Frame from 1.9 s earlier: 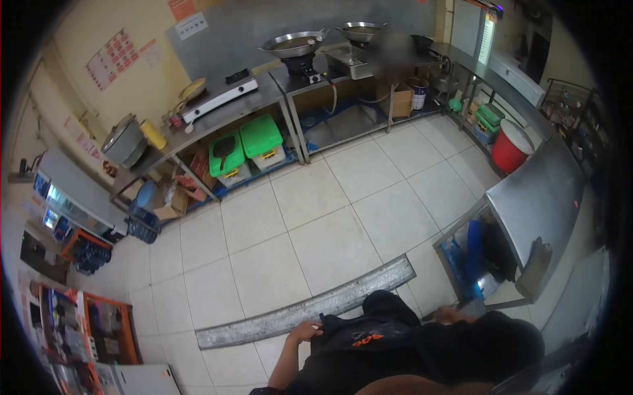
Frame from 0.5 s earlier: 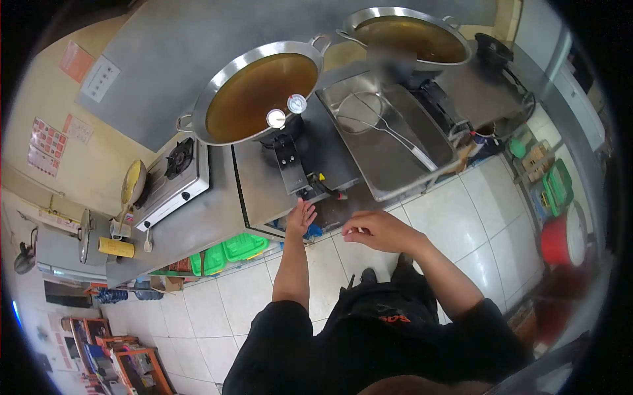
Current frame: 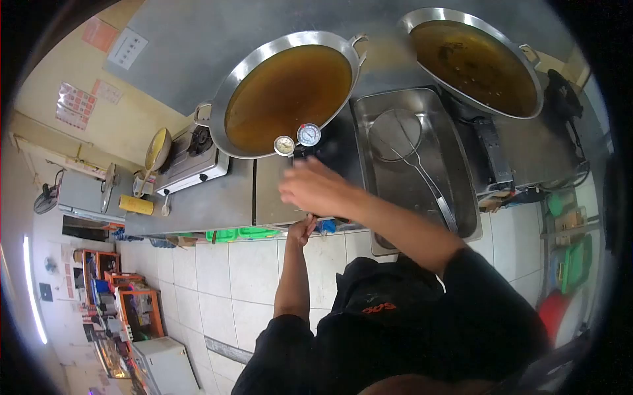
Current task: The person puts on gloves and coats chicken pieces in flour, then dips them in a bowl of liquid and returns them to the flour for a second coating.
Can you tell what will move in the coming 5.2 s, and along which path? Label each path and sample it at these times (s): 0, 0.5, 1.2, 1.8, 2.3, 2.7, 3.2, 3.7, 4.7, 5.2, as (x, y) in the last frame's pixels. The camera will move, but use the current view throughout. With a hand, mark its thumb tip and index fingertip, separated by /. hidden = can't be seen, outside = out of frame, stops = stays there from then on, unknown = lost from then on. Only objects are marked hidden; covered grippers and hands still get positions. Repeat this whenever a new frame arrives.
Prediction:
dial thermometer with a cream face: (284, 145) (283, 146) (432, 87) (519, 114) (515, 121) hidden hidden hidden hidden hidden
left hand: (311, 215)/(311, 215) (313, 213)/(306, 217) (338, 295)/(338, 294) (358, 292)/(358, 290) (378, 321)/(372, 322) (328, 378)/(326, 379) outside unknown
right hand: (290, 198)/(292, 194) (278, 137)/(280, 137) (439, 83)/(435, 72) (525, 114)/(522, 107) (382, 263)/(375, 259) (316, 336)/(315, 334) outside outside outside unknown

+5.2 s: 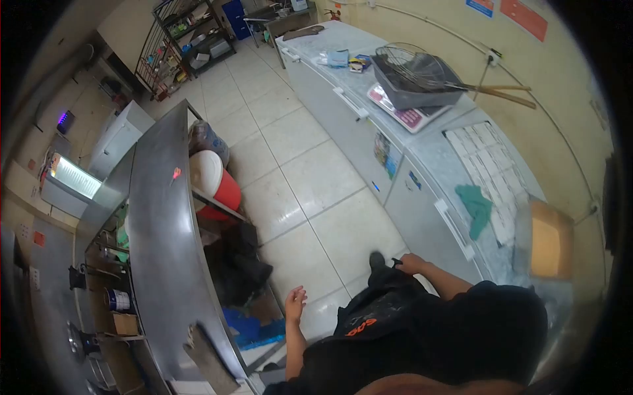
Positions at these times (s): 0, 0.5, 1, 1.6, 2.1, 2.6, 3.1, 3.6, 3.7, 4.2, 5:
left hand: (302, 294)/(303, 291) (287, 231)/(288, 234) (255, 133)/(255, 136) (323, 51)/(325, 49) (326, 50)/(328, 51) (316, 41)/(319, 44) (320, 44)/(325, 46) (312, 89)/(319, 91) (317, 102)/(323, 104) (277, 163)/(280, 169) (328, 343)/(330, 346)
right hand: (395, 266)/(401, 264) (320, 98)/(323, 100) (319, 58)/(321, 58) (329, 48)/(331, 48) (334, 42)/(338, 44) (324, 38)/(331, 41) (313, 55)/(317, 58) (290, 99)/(291, 101) (283, 114)/(282, 116) (287, 171)/(278, 172) (335, 356)/(344, 359)

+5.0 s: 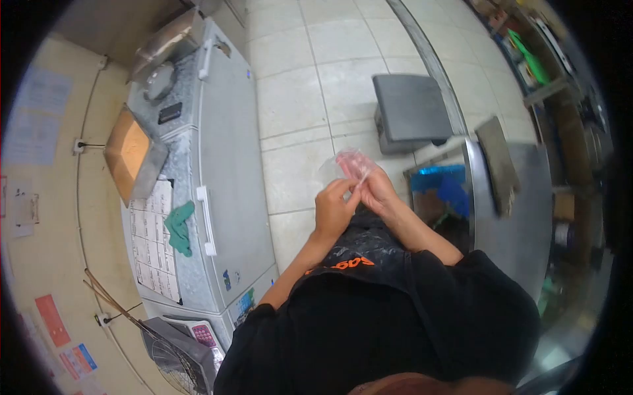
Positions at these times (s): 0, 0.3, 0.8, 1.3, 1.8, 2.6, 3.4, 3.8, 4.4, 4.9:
left hand: (357, 187)/(356, 182) (340, 89)/(337, 88) (251, 35)/(247, 32) (199, 43)/(201, 45) (214, 15)/(215, 17) outside (142, 22)/(138, 27) (117, 32)/(113, 31) (138, 61)/(138, 65) (175, 50)/(177, 54)
right hand: (357, 164)/(348, 155) (324, 54)/(312, 53) (252, 26)/(252, 24) (217, 27)/(222, 29) outside (212, 2)/(214, 3) (164, 15)/(162, 16) (153, 30)/(150, 32) (148, 69)/(151, 74) (176, 42)/(173, 47)

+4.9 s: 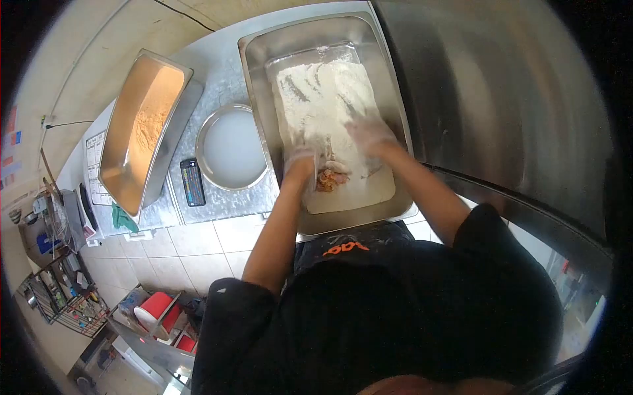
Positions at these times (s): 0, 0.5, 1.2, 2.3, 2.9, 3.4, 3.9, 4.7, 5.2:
raw chicken pieces: (331, 174) (326, 147) (329, 139) (326, 139) (340, 155) (338, 167) (338, 167) (342, 175) (341, 170)
left hand: (317, 151)/(315, 147) (327, 198)/(325, 194) (319, 150)/(308, 138) (321, 196)/(320, 194) (323, 170)/(315, 167) (302, 132)/(304, 129) (310, 108)/(304, 100) (328, 179)/(327, 180) (320, 201)/(322, 192)
right hand: (353, 134)/(348, 121) (368, 182)/(368, 172) (346, 147)/(342, 129) (355, 193)/(362, 169) (359, 157)/(359, 145) (339, 71)/(341, 67) (323, 151)/(318, 137) (362, 197)/(364, 179) (366, 191)/(365, 184)

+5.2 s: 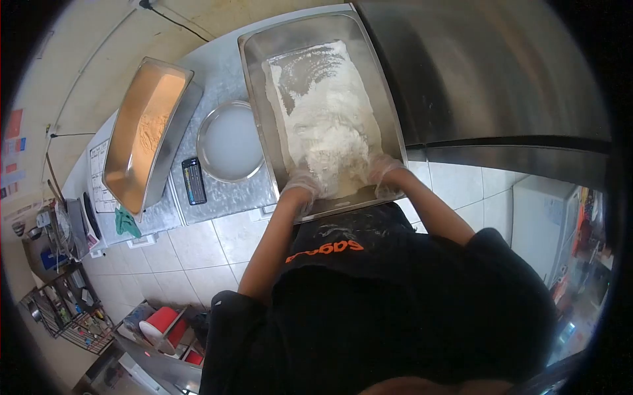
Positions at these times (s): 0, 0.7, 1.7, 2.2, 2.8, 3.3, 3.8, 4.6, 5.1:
raw chicken pieces: (337, 154) (327, 138) (335, 155) (338, 155) (336, 154) (338, 154) (335, 156) (332, 139) (333, 141)
left hand: (319, 188)/(320, 180) (316, 150)/(311, 136) (291, 56)/(286, 49) (332, 172)/(319, 155) (333, 187)/(320, 167) (315, 192)/(313, 187) (329, 178)/(319, 158) (318, 179)/(315, 172) (325, 188)/(324, 185)
right hand: (365, 178)/(363, 172) (352, 150)/(349, 134) (289, 119)/(288, 117) (344, 153)/(339, 128) (355, 164)/(364, 155) (366, 167)/(363, 150) (345, 177)/(342, 163) (359, 169)/(357, 153) (353, 180)/(352, 169)

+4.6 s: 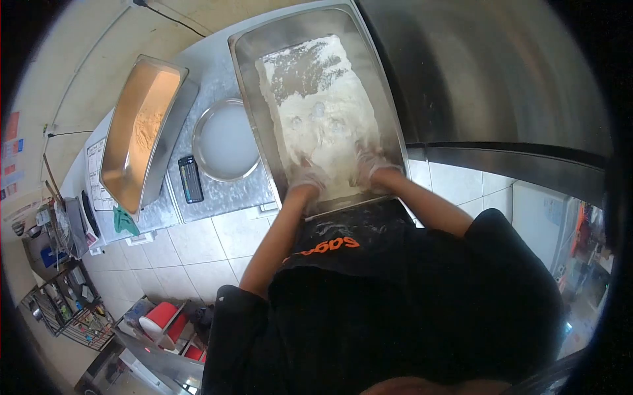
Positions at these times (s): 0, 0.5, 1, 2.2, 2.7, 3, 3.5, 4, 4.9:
raw chicken pieces: (329, 136) (330, 140) (320, 123) (335, 143) (333, 154) (330, 155) (330, 138) (331, 148) (322, 125)
left hand: (315, 177)/(312, 170) (321, 187)/(320, 184) (319, 133)/(305, 123) (314, 169)/(306, 141) (326, 186)/(309, 161) (322, 186)/(319, 168) (319, 150)/(315, 138) (325, 177)/(325, 176) (322, 130)/(317, 127)
right hand: (356, 168)/(354, 151) (350, 180)/(349, 168) (328, 122)/(338, 123) (351, 169)/(346, 137) (354, 171)/(348, 141) (348, 175)/(346, 154) (348, 159)/(346, 134) (346, 174)/(349, 158) (328, 122)/(337, 120)

